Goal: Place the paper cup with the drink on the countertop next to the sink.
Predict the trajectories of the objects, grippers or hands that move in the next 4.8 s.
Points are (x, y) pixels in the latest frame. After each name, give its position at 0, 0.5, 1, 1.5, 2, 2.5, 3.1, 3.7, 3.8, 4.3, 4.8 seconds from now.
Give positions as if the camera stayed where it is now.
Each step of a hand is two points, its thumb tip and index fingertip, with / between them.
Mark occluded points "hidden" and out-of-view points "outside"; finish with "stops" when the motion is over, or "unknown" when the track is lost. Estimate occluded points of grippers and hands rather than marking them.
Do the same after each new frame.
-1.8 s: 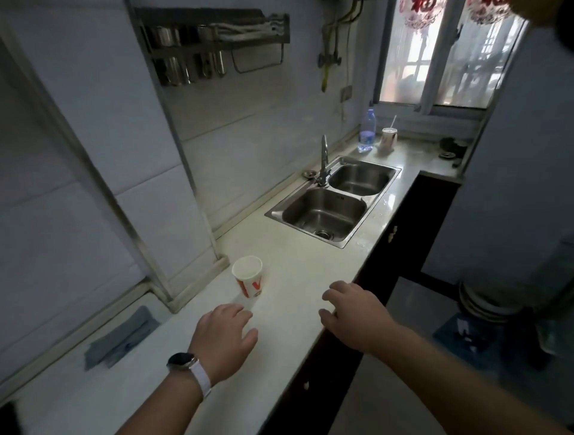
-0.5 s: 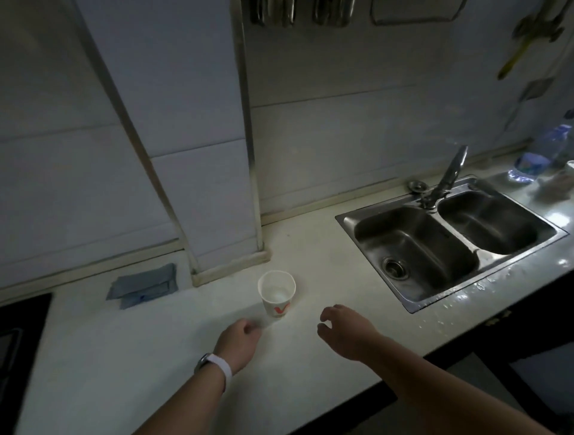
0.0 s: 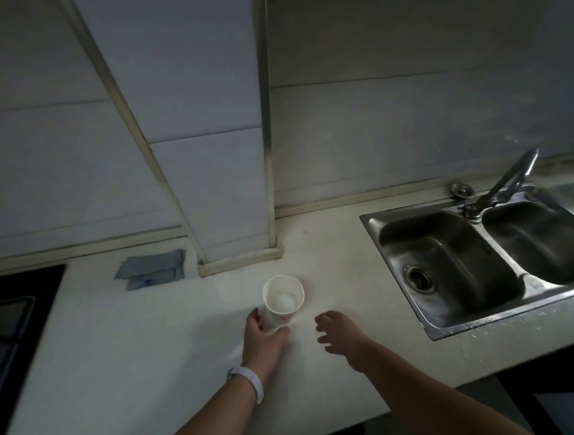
white paper cup with red markings: (283, 300) (283, 297) (287, 297) (347, 307) (494, 329) outside outside outside outside outside outside
left hand: (288, 329)/(258, 311) (301, 311)/(278, 289) (305, 309)/(280, 288) (358, 334)/(344, 300) (507, 364)/(489, 319) outside outside outside outside outside outside
right hand: (317, 324)/(317, 329) (299, 297)/(295, 302) (303, 297)/(298, 303) (361, 316)/(350, 317) (503, 348)/(497, 347) outside outside outside outside outside outside

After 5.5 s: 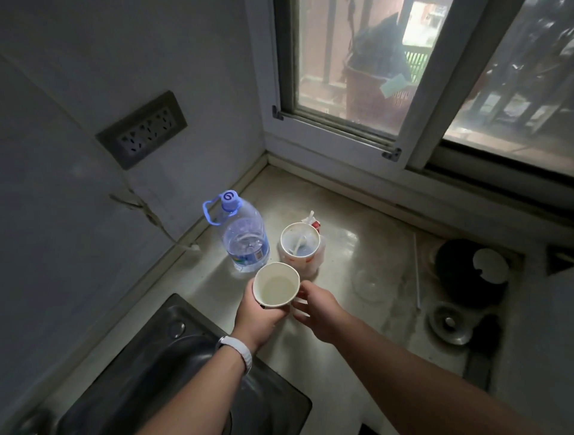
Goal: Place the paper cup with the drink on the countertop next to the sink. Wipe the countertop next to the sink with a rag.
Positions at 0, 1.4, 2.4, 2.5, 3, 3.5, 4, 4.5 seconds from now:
white paper cup with red markings: (276, 287) (261, 335) hidden hidden hidden hidden hidden hidden
left hand: (292, 310)/(272, 282) outside unknown
right hand: (296, 290)/(290, 290) (233, 408)/(234, 391) outside outside unknown

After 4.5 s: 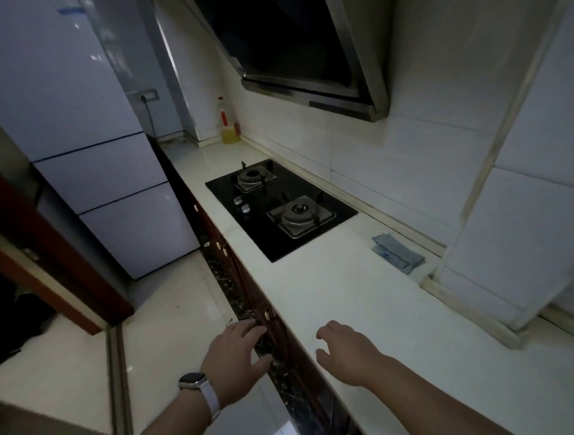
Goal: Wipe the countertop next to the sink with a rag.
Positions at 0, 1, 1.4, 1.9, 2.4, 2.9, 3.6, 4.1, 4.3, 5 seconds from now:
blue-gray rag: (397, 253) (397, 253) (397, 253) (395, 249) (394, 256) (365, 272) (331, 302) (340, 321) (357, 344) (383, 340)
left hand: (273, 353)/(269, 323) (330, 262)/(337, 258) (347, 257)/(357, 251) (383, 253)/(397, 245) (387, 258)/(398, 246) (360, 272)/(370, 262) (320, 302)/(332, 300) (334, 316)/(348, 313) (353, 343)/(362, 338) (381, 340)/(390, 331)
right hand: (316, 346)/(316, 330) (353, 277)/(362, 277) (364, 266)/(372, 267) (389, 250)/(400, 240) (391, 252)/(405, 242) (361, 272)/(375, 258) (324, 301)/(341, 290) (332, 328)/(343, 330) (347, 356)/(352, 360) (383, 346)/(399, 329)

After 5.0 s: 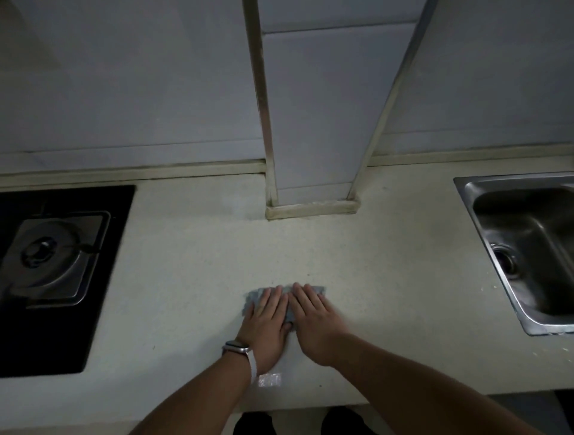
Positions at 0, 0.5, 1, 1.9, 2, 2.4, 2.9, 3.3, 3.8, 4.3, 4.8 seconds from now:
blue-gray rag: (285, 306) (279, 256) (279, 238) (330, 237) (332, 245) (338, 282) (346, 323) (364, 336) (397, 337) (390, 286) (378, 234)
left hand: (290, 319)/(283, 291) (277, 265)/(278, 239) (280, 247)/(277, 223) (334, 247)/(330, 223) (337, 256)/(333, 231) (345, 303)/(338, 272) (349, 359)/(344, 322) (373, 369)/(361, 333) (412, 371)/(398, 335) (401, 301)/(393, 268) (387, 246)/(380, 220)
right hand: (294, 319)/(290, 286) (289, 267)/(283, 239) (290, 249)/(284, 222) (339, 249)/(337, 222) (342, 256)/(339, 229) (350, 298)/(346, 267) (362, 347)/(355, 312) (388, 366)/(374, 333) (421, 366)/(407, 332) (407, 302)/(399, 270) (391, 245)/(386, 220)

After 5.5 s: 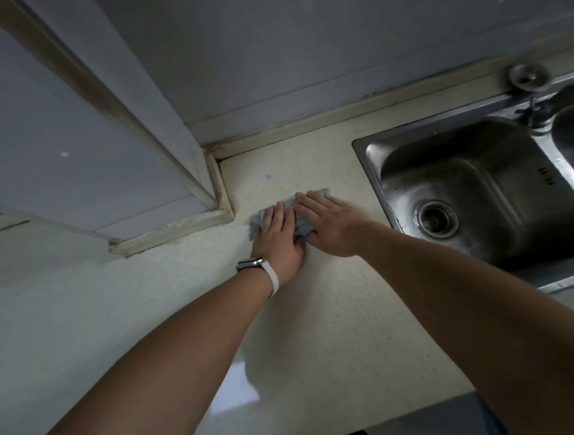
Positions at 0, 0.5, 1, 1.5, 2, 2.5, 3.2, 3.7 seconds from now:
blue-gray rag: (291, 215) (349, 222) (376, 299) (389, 357) (395, 370) (371, 380) (88, 366) (6, 300)
left hand: (299, 231)/(288, 200) (358, 242)/(348, 207) (390, 329)/(378, 287) (405, 410)/(390, 356) (379, 370)/(356, 350) (335, 372)/(327, 382) (45, 373)/(44, 365) outside
right hand: (303, 230)/(294, 199) (362, 238)/(352, 203) (395, 320)/(383, 278) (411, 397)/(395, 343) (419, 359)/(417, 330) (406, 359)/(404, 351) (120, 344)/(116, 338) (32, 273)/(28, 277)

